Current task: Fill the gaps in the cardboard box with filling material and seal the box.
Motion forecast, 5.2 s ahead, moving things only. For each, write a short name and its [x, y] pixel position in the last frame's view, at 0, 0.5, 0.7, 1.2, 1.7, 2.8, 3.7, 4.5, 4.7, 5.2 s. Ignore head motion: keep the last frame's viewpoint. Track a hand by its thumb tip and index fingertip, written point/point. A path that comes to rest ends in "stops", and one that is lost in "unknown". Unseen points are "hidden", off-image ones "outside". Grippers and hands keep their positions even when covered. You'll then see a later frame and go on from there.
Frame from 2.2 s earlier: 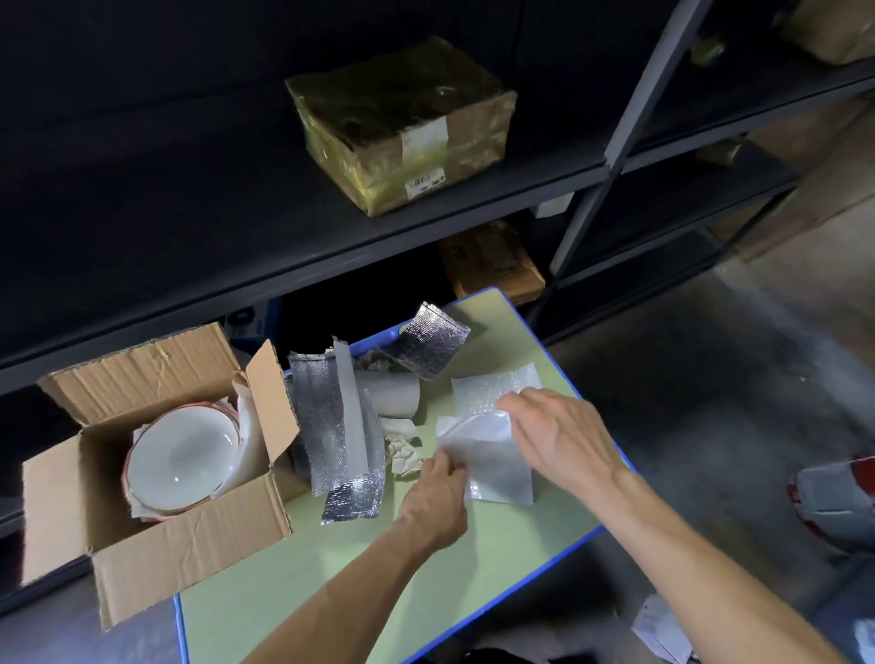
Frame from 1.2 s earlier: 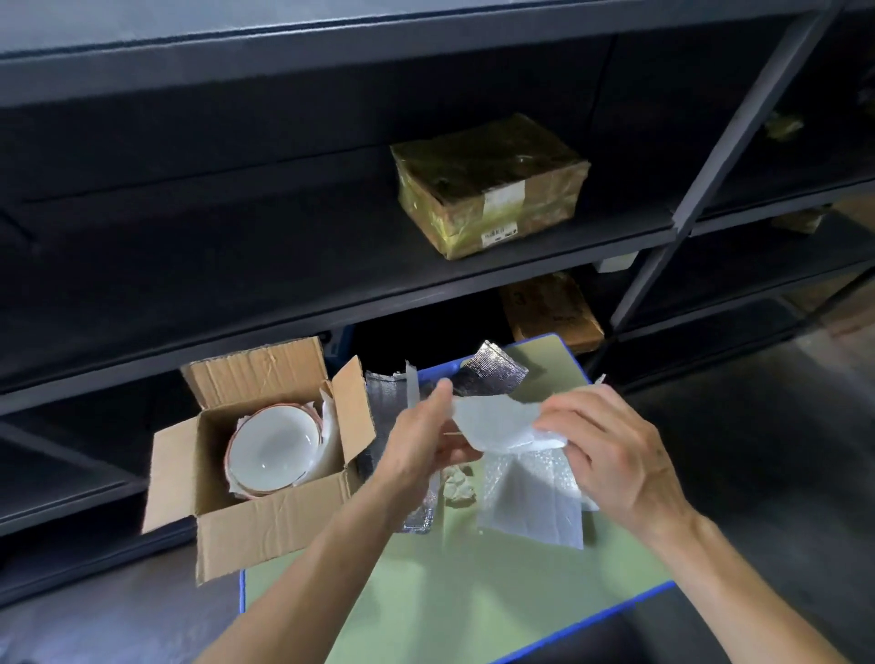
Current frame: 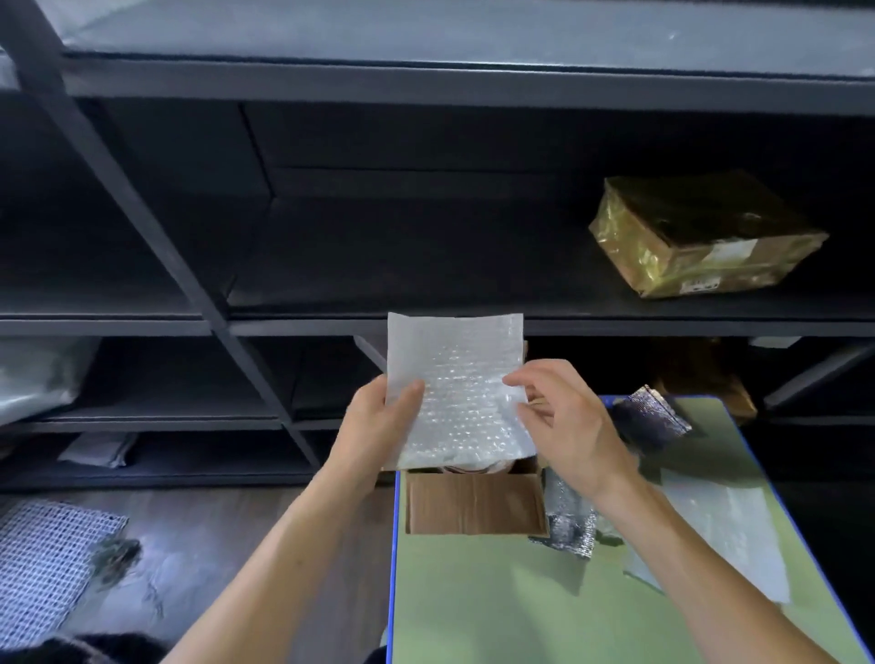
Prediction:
white bubble wrap sheet: [457, 390] [382, 396] [406, 418] [427, 403] [424, 412] [429, 420] [431, 440] [420, 442] stops
left hand: [419, 380]/[430, 394] [330, 379]/[371, 379] [370, 394]/[391, 401] [402, 382]/[406, 388] [406, 399]/[411, 405] [414, 390]/[409, 388] [424, 390]/[420, 395] [431, 373]/[417, 390] [430, 378]/[427, 389] [415, 373]/[416, 381]
right hand: [524, 407]/[506, 386] [460, 419]/[443, 406] [459, 427]/[443, 418] [432, 452]/[411, 443] [428, 453]/[421, 436] [446, 447]/[451, 461] [438, 446]/[433, 439] [437, 449]/[440, 453] [434, 449]/[435, 460] [455, 459]/[444, 454]

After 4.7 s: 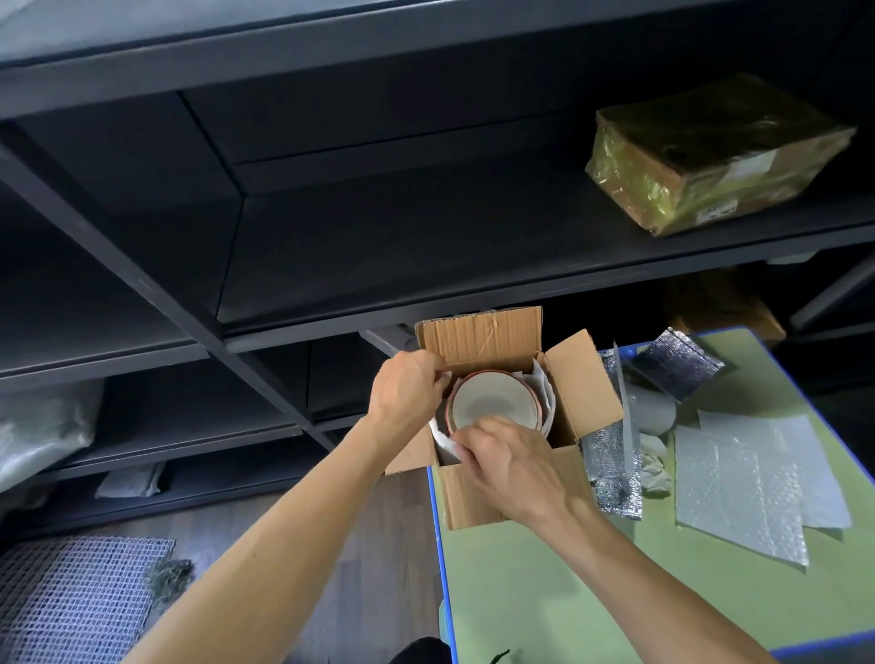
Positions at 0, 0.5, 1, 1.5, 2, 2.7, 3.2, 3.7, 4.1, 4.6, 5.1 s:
white bubble wrap sheet: [440, 433] [446, 433] [447, 442] [442, 432] [444, 435] [453, 416] stops
white bubble wrap sheet: [740, 493] [740, 493] [740, 493] [740, 493] [740, 493] [740, 493] [740, 493] [739, 485] [736, 476] [771, 420] [635, 389]
left hand: [444, 364]/[442, 377] [427, 363]/[429, 370] [436, 384]/[441, 389] [444, 369]/[439, 370] [445, 376]/[445, 370] [546, 410]/[537, 432] [730, 469]/[720, 475] [742, 506]/[721, 493] [735, 509]/[720, 497] [765, 440]/[735, 428] [624, 406]/[629, 395]
right hand: [461, 440]/[464, 449] [485, 446]/[473, 442] [470, 438]/[463, 435] [467, 442]/[470, 447] [473, 452]/[472, 456] [561, 465]/[556, 469] [745, 498]/[726, 495] [806, 538]/[816, 536] [821, 526]/[809, 514] outside [691, 415]/[697, 425]

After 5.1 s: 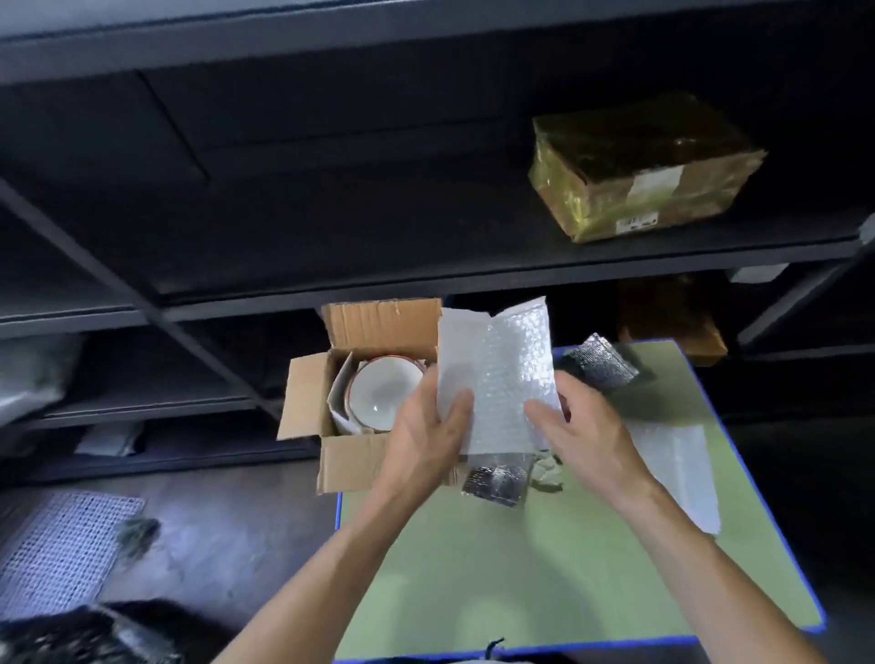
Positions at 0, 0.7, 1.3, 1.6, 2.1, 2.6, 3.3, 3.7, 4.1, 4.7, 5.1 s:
white bubble wrap sheet: [496, 379] [353, 370] [339, 377] [347, 353] [356, 320] [341, 352] [322, 384] [337, 379] [330, 388] [332, 393] [328, 368]
left hand: [468, 390]/[473, 380] [319, 385]/[330, 362] [300, 378]/[314, 347] [307, 371]/[317, 360] [346, 405]/[337, 408] [376, 418]/[355, 397] [369, 433]/[353, 411] [377, 437]/[352, 393] [374, 438]/[357, 404] [353, 390]/[306, 395] [308, 399]/[294, 415]
right hand: [530, 405]/[531, 413] [355, 397]/[362, 362] [340, 347]/[298, 304] [341, 311]/[327, 313] [353, 284]/[336, 282] [319, 304]/[302, 325] [299, 343]/[284, 361] [314, 338]/[305, 355] [303, 356]/[295, 368] [314, 360]/[292, 372] [331, 333]/[326, 351]

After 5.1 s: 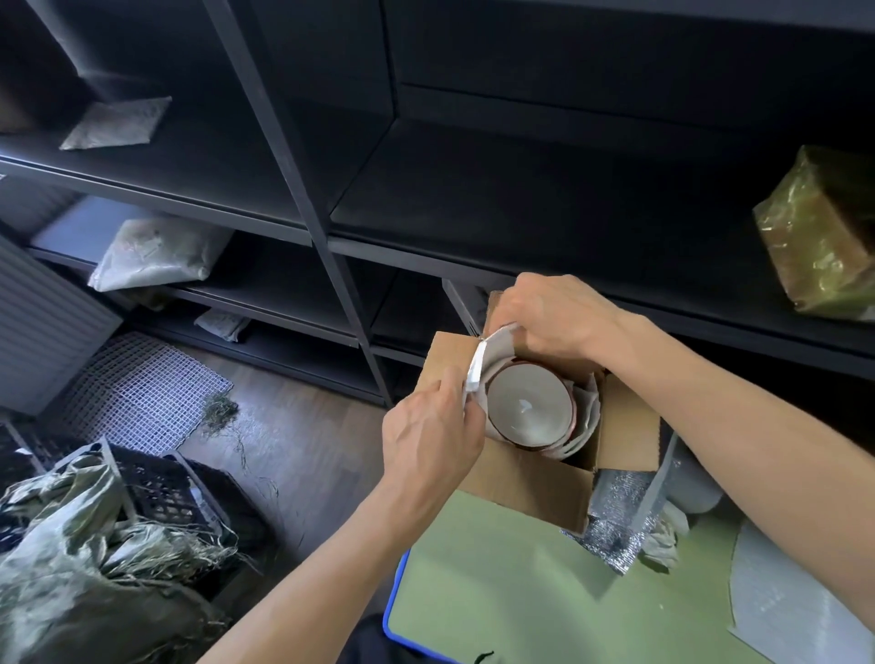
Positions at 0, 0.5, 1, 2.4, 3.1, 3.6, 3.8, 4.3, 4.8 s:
white bubble wrap sheet: [488, 363] [490, 372] [484, 381] [487, 379] [492, 371] [503, 360] stops
silver foil foam sheet: [634, 493] [634, 493] [634, 493] [634, 493] [634, 493] [634, 493] [634, 493] [652, 465] [774, 476]
left hand: [465, 391]/[450, 404] [477, 406]/[465, 413] [495, 396]/[472, 379] [464, 382]/[463, 392] [468, 388]/[453, 408] [617, 464]/[595, 466] [678, 520]/[653, 522] [651, 534]/[639, 501] [701, 510]/[685, 486]
right hand: [504, 328]/[490, 344] [516, 336]/[501, 355] [506, 341]/[469, 350] [503, 354]/[479, 357] [538, 365]/[507, 353] [676, 496]/[670, 489] [736, 546]/[729, 547] [661, 476]/[675, 493] [847, 518]/[828, 500]

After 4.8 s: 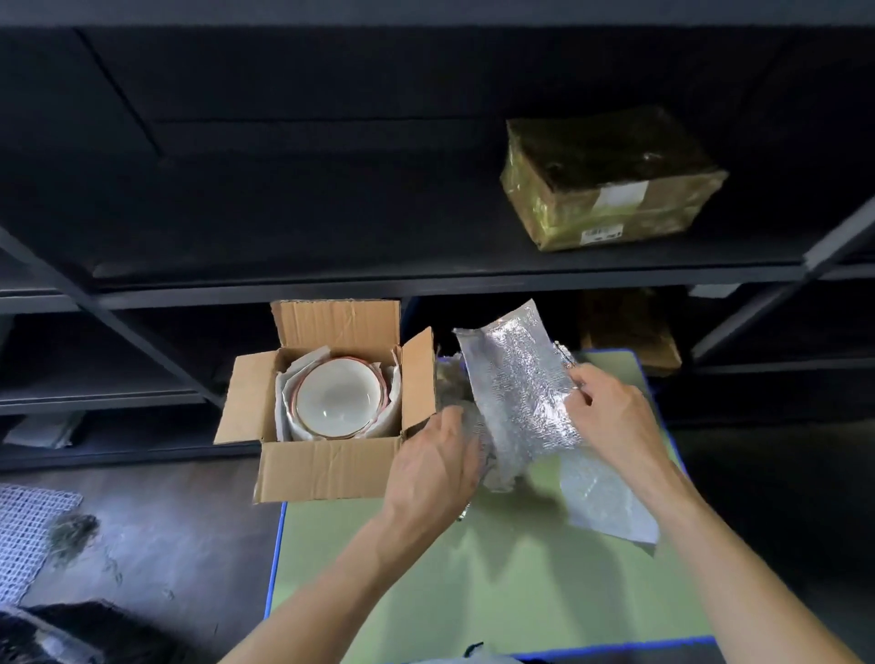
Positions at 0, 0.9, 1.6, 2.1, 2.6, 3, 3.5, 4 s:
silver foil foam sheet: [520, 383] [488, 390] [349, 366] [285, 380] [252, 410] [251, 369] [282, 341] [269, 355]
left hand: [475, 432]/[465, 418] [484, 395]/[471, 379] [366, 366]/[378, 355] [300, 377]/[310, 374] [263, 374]/[288, 381] [271, 357]/[266, 335] [294, 390]/[288, 365] [278, 386]/[289, 370]
right hand: [579, 397]/[568, 388] [496, 392]/[518, 397] [378, 351]/[380, 386] [308, 379]/[303, 356] [285, 391]/[276, 386] [269, 379]/[273, 352] [320, 344]/[299, 333] [301, 342]/[267, 346]

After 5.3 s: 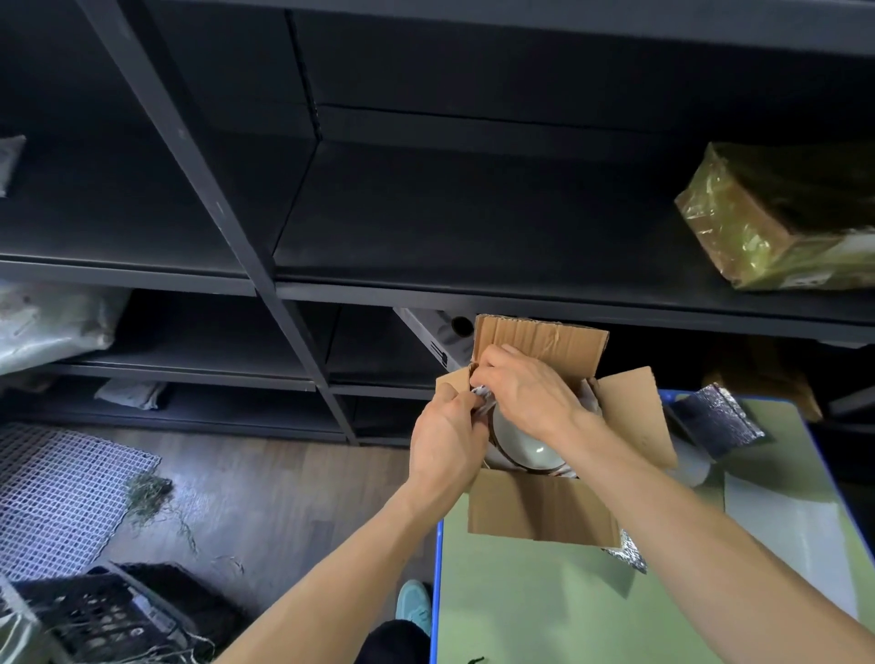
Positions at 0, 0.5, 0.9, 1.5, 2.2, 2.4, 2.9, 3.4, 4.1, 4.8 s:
silver foil foam sheet: [629, 552] [629, 552] [629, 552] [629, 552] [629, 552] [629, 552] [629, 552] [645, 485] [676, 461] [794, 469]
left hand: [477, 407]/[478, 404] [473, 407]/[483, 400] [473, 410]/[483, 408] [474, 408]/[486, 406] [490, 429]/[501, 421] [557, 451]/[560, 455] [699, 531]/[686, 546] [675, 536]/[659, 515] [680, 531]/[673, 527] [727, 500]/[723, 484]
right hand: [493, 383]/[468, 374] [493, 382]/[476, 372] [509, 395]/[472, 387] [508, 394]/[473, 382] [581, 410]/[543, 402] [618, 437]/[586, 432] [722, 512]/[697, 507] [667, 480]/[685, 481] [704, 464]/[708, 480] [861, 522]/[861, 537]

